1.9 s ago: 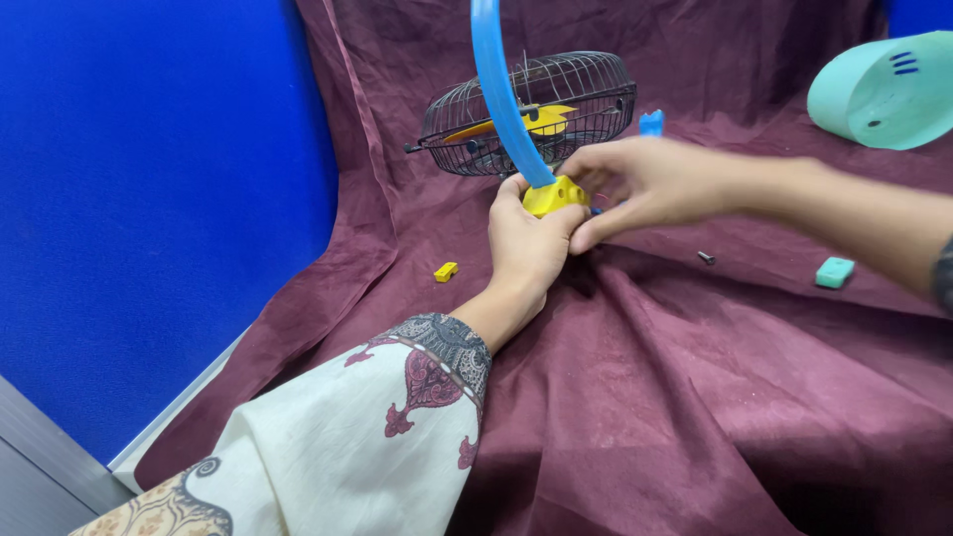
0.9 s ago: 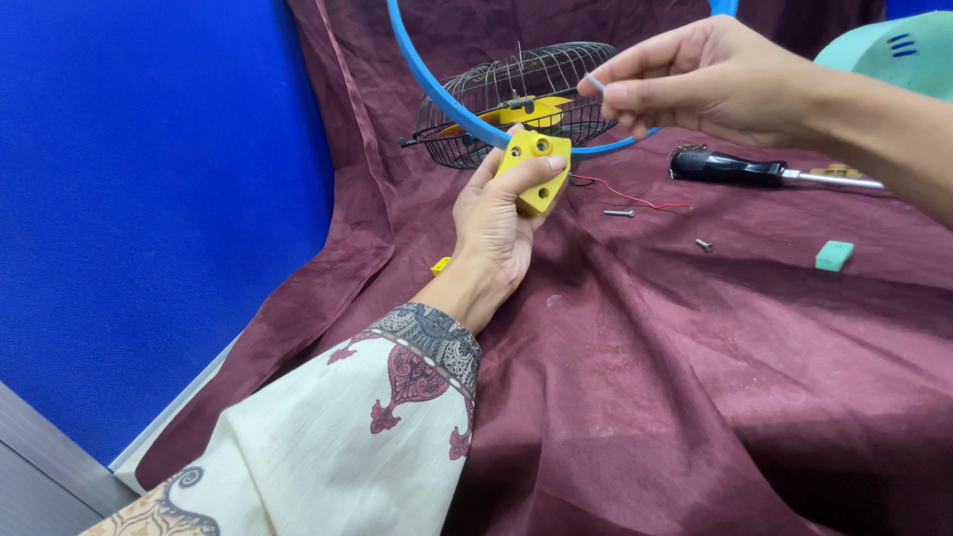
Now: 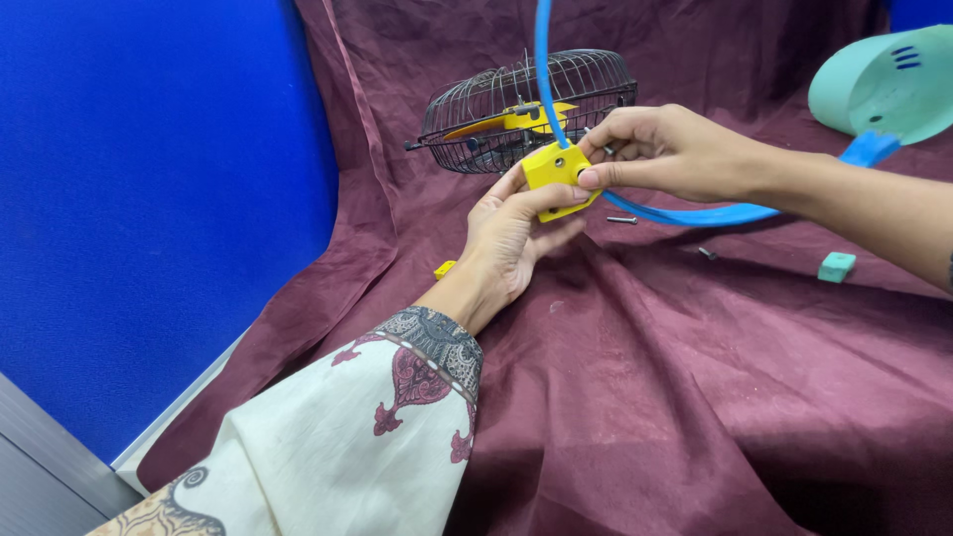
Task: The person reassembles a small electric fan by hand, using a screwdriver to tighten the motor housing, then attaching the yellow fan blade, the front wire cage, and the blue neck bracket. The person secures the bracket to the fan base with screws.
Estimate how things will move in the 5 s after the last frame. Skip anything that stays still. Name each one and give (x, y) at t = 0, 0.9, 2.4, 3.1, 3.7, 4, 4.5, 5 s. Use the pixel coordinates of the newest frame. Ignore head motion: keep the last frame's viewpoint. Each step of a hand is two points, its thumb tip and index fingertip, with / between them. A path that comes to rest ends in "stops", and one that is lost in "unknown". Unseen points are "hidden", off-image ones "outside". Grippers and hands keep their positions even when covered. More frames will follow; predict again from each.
blue curved bracket with yellow mounting block: (558, 168) (567, 170) (569, 186) stops
black-handled screwdriver: (762, 179) (762, 179) (762, 179) (718, 101) outside (705, 21) (689, 30) (696, 14)
silver screw: hidden (587, 134) (565, 168) (564, 172) (561, 164) stops
left hand: (571, 199)/(557, 156) (577, 187)/(565, 176) (584, 197)/(565, 192) stops
right hand: (595, 183)/(575, 163) (594, 114)/(573, 123) (642, 97)/(669, 119) (719, 131)/(716, 94) outside (686, 43)/outside (648, 82)/outside (627, 69)/outside

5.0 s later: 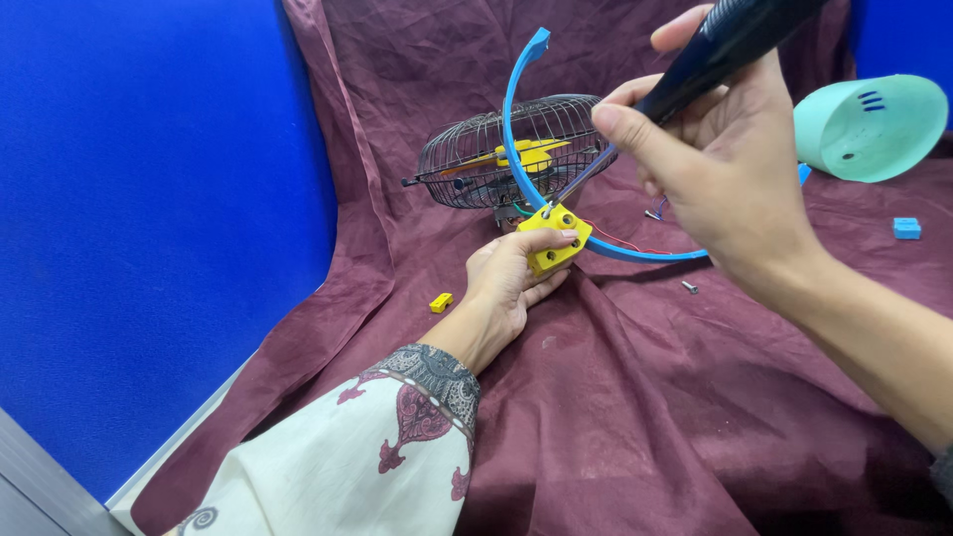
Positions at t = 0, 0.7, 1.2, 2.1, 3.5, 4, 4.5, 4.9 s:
black-handled screwdriver: (670, 94) (613, 87) (596, 77) (620, 97) (656, 80) (631, 67) (642, 82) (659, 85)
right hand: (612, 129)/(664, 60) (608, 93)/(624, 47) (581, 110)/(578, 67) (591, 133)/(601, 84) (606, 104)/(623, 64) (626, 92)/(632, 51) (628, 108)/(629, 54) (644, 107)/(649, 57)

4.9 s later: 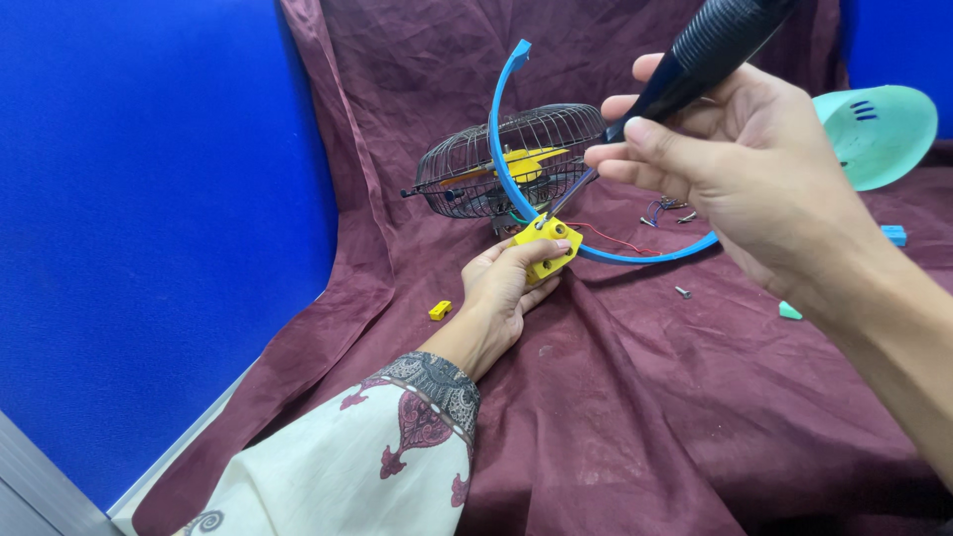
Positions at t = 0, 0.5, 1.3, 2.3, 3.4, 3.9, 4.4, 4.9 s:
black-handled screwdriver: (652, 104) (645, 125) (641, 123) (634, 126) (662, 132) (667, 128) (693, 158) (659, 139)
right hand: (639, 123)/(644, 75) (627, 157)/(629, 105) (635, 154)/(656, 97) (607, 169)/(636, 111) (638, 155)/(648, 106) (648, 119)/(668, 84) (664, 152)/(721, 91) (673, 153)/(747, 68)

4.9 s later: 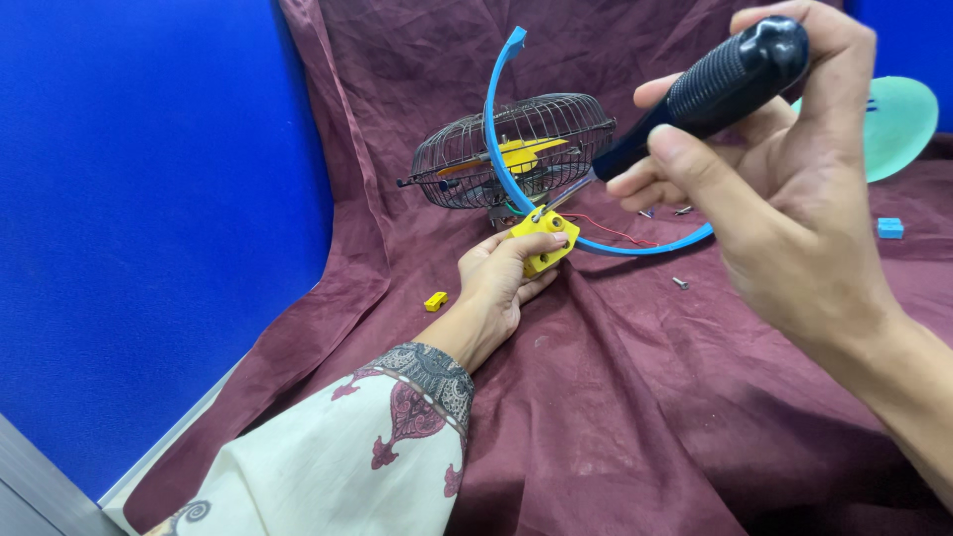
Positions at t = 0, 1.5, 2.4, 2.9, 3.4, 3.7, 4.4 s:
black-handled screwdriver: (655, 127) (646, 168) (655, 153) (633, 108) (633, 110) (640, 124) (639, 131)
right hand: (669, 140)/(744, 53) (631, 191)/(687, 119) (640, 186)/(675, 109) (627, 127)/(650, 85) (614, 138)/(638, 88) (614, 153)/(637, 93) (612, 163)/(626, 115)

